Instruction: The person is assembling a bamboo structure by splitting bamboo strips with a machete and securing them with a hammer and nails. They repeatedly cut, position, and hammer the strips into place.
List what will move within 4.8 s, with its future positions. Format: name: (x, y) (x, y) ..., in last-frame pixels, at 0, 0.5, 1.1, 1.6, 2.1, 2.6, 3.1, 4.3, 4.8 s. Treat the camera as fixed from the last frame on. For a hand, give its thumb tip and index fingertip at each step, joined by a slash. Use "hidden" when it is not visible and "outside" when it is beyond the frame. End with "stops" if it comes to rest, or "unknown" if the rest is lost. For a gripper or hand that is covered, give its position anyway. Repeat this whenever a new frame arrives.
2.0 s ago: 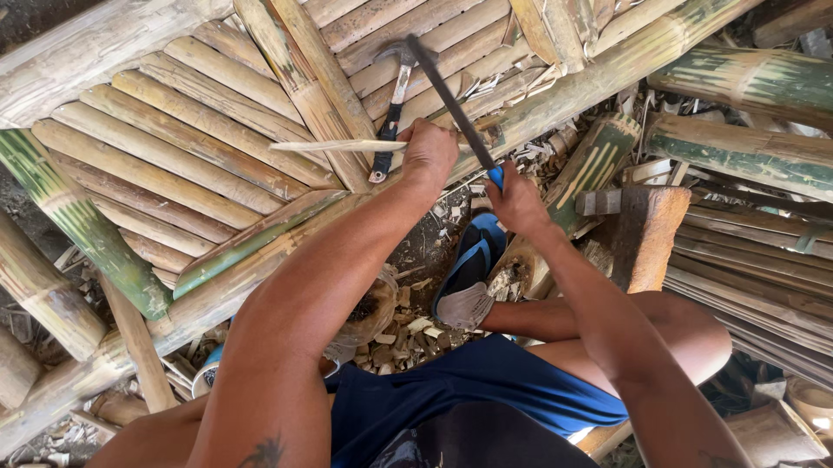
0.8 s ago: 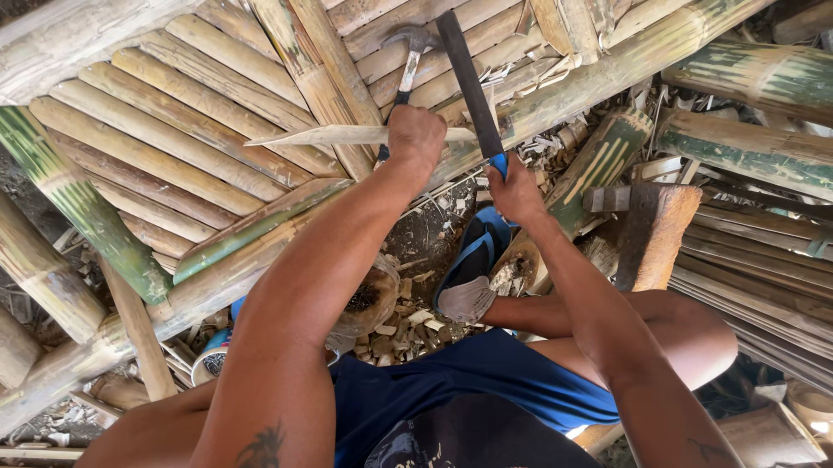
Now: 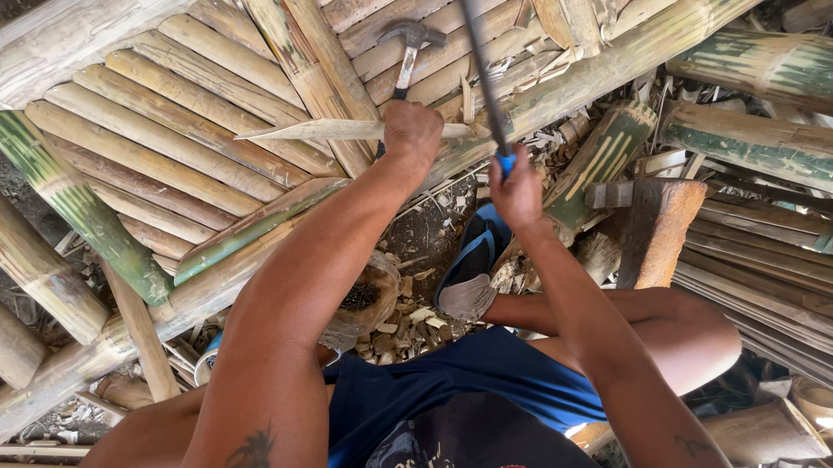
machete with blue handle: (489, 94) (472, 120) (490, 103) (490, 133) (459, 14) (428, 34) stops
claw hammer with black grip: (404, 81) (404, 81) (404, 81) (404, 81) (404, 81) (404, 81) (404, 81) (404, 81) (350, 140)
bamboo strip with two tapered ends: (358, 129) (356, 129) (363, 160) (431, 163) (242, 108) (112, 70) (125, 79) (84, 96) (84, 96)
left hand: (417, 146)/(414, 147) (420, 139)/(422, 142) (416, 160)/(413, 141) (430, 194)/(417, 176) (229, 108)/(232, 113) (124, 108)/(139, 117) (108, 124)/(98, 85) (148, 132)/(119, 96) (327, 269)/(328, 269)
right hand: (498, 157)/(505, 151) (490, 173)/(500, 171) (488, 172)/(489, 176) (478, 181)/(478, 187) (428, 122)/(440, 84) (208, 95)/(187, 45) (220, 95)/(210, 50) (309, 99)/(322, 58) (351, 164)/(354, 149)

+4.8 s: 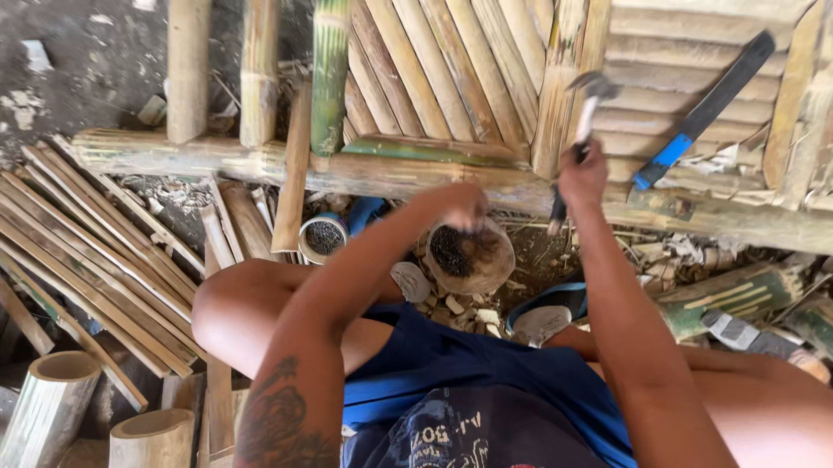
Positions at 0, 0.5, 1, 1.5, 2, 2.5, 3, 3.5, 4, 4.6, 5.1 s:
claw hammer with black grip: (582, 137) (547, 177) (589, 111) (617, 43) (593, 30) (575, 40) (577, 33) (575, 61) (590, 68) (601, 71) (601, 11)
left hand: (481, 216)/(478, 217) (462, 258)/(460, 259) (497, 124)/(513, 123) outside outside outside outside outside outside stops
right hand: (565, 154)/(573, 145) (537, 187)/(538, 176) (583, 125)/(583, 114) (615, 54)/(621, 51) (598, 35)/(605, 30) (586, 48)/(593, 55) (581, 49)/(595, 46) (577, 50)/(590, 42) (586, 33)/(595, 33) (593, 34)/(608, 35) (586, 4)/outside

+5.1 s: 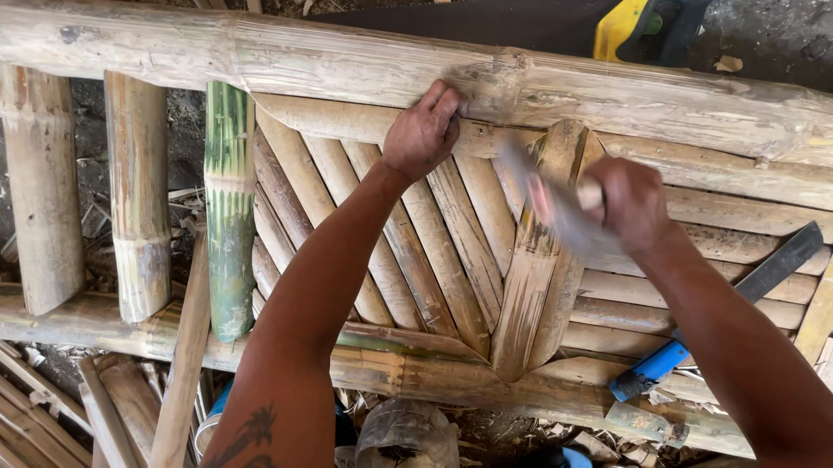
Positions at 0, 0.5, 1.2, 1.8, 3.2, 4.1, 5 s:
claw hammer with black grip: (583, 199) (551, 176) (548, 165) (558, 204) (453, 265) (386, 169) (393, 176)
left hand: (452, 119)/(457, 103) (451, 115)/(459, 105) (446, 119)/(454, 103) (440, 204)/(446, 195) (307, 212)/(307, 211) (299, 119)/(296, 103) (310, 125)/(309, 110)
right hand: (564, 187)/(577, 169) (563, 178)/(583, 183) (560, 170)/(581, 177) (562, 224)/(565, 225) (448, 274)/(451, 286) (398, 186)/(405, 177) (407, 191)/(415, 183)

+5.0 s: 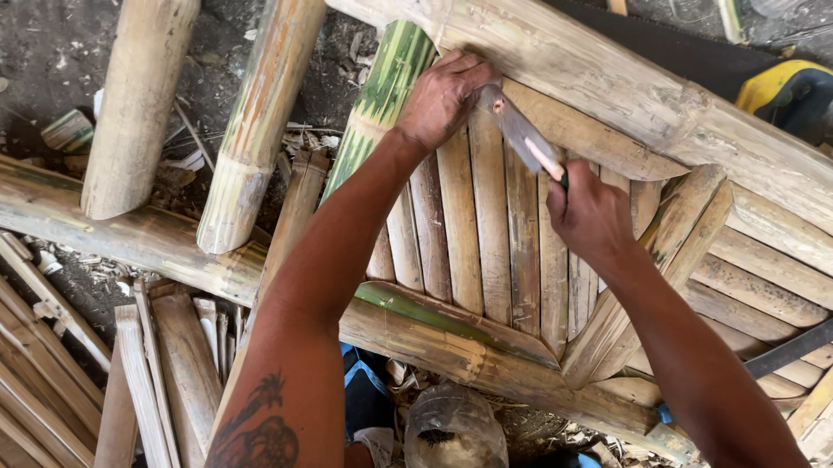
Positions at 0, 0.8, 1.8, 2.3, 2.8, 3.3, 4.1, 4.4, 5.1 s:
claw hammer with black grip: (549, 164) (578, 191) (552, 163) (579, 187) (550, 161) (562, 163) (566, 275) (547, 245) (547, 245)
long flat bamboo strip: (279, 260) (279, 260) (279, 260) (279, 260) (279, 260) (279, 260) (229, 335) (35, 356) (401, 177)
left hand: (484, 90)/(496, 76) (482, 116)/(477, 69) (485, 122)/(476, 73) (484, 119)/(473, 71) (483, 124)/(474, 75) (473, 109)/(469, 65) (239, 307)/(238, 290) (96, 279)/(130, 250) (370, 218)/(378, 199)
right hand: (561, 182)/(570, 176) (576, 191)/(593, 180) (570, 164)/(578, 167) (573, 157)/(583, 153) (567, 165)/(572, 164) (573, 197)/(585, 190) (480, 329)/(489, 300) (381, 345)/(394, 299) (391, 241)/(406, 223)

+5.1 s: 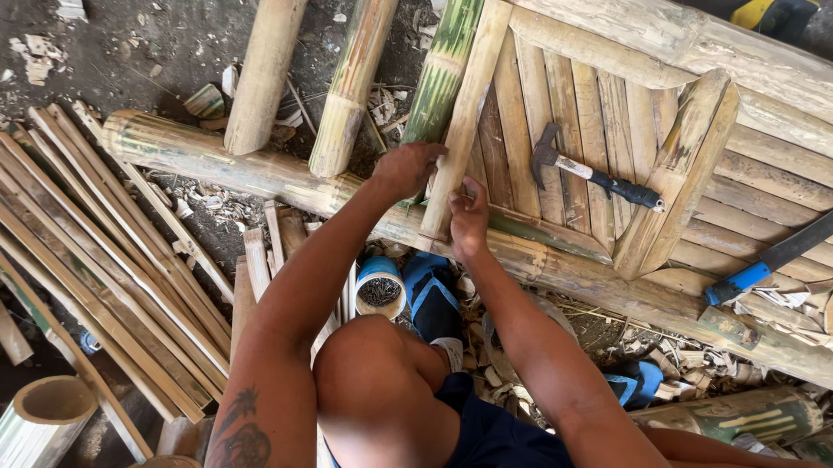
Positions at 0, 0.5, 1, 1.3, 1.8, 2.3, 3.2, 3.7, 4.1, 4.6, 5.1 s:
machete with blue handle: (784, 252) (784, 252) (784, 252) (832, 274) outside outside outside (826, 371) (827, 359) (818, 352) (812, 355)
long flat bamboo strip: (466, 120) (502, 137) outside (782, 419) (729, 438) (777, 456) (755, 464) (740, 463) (746, 451) (729, 438) (759, 434)
left hand: (438, 166)/(443, 151) (466, 118)/(460, 88) (720, 255)/(713, 204) (705, 352)/(707, 295) (715, 375)/(693, 358) (715, 351)/(701, 340) (734, 377)/(706, 377) (731, 379)/(698, 376) (730, 378)/(701, 370) (711, 375)/(689, 358) (697, 379)/(694, 340)
right hand: (452, 195)/(464, 180) (465, 207)/(472, 194) (735, 288)/(769, 292) (729, 286)/(755, 301) (750, 413)/(771, 415) (785, 436)/(800, 436) (734, 396)/(738, 396) (729, 390)/(739, 396) (732, 390)/(750, 395) (730, 381)/(749, 389) (721, 375)/(731, 384)

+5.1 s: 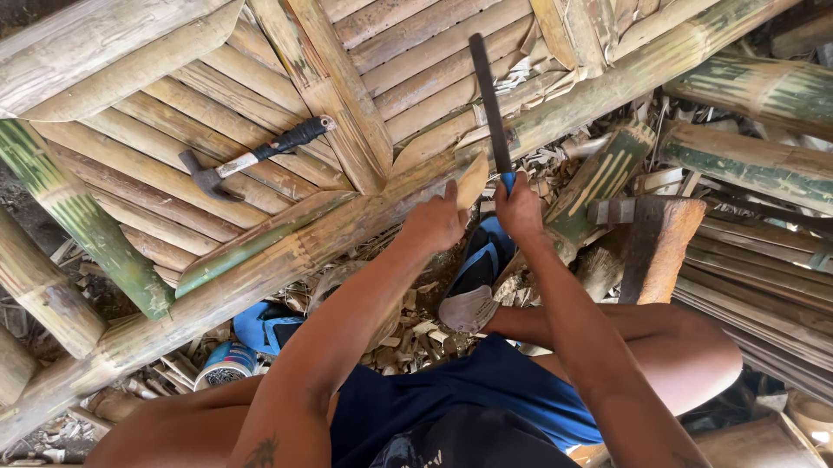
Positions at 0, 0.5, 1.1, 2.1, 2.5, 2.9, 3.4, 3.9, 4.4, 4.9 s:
machete with blue handle: (495, 121) (507, 116) (505, 109) (481, 121) (483, 123) (485, 115) (504, 158) (492, 148) (374, 184) (270, 214)
long flat bamboo strip: (423, 254) (467, 276) (451, 272) (428, 274) (424, 275) (418, 268) (358, 214) (357, 204) (200, 202) (135, 246)
left hand: (464, 211)/(447, 182) (488, 179)/(489, 197) (484, 181)/(485, 191) (477, 195)/(475, 195) (477, 200)/(470, 192) (476, 200)/(457, 184) (421, 203)/(430, 161) (409, 195)/(431, 160) (214, 179)/(140, 162) (136, 220)/(68, 206)
right hand: (496, 182)/(510, 180) (496, 197)/(510, 183) (500, 189)/(515, 177) (496, 186)/(511, 175) (497, 184)/(511, 173) (496, 179)/(511, 172) (506, 198)/(514, 193) (507, 182)/(522, 181) (387, 219)/(403, 219) (288, 239)/(299, 237)

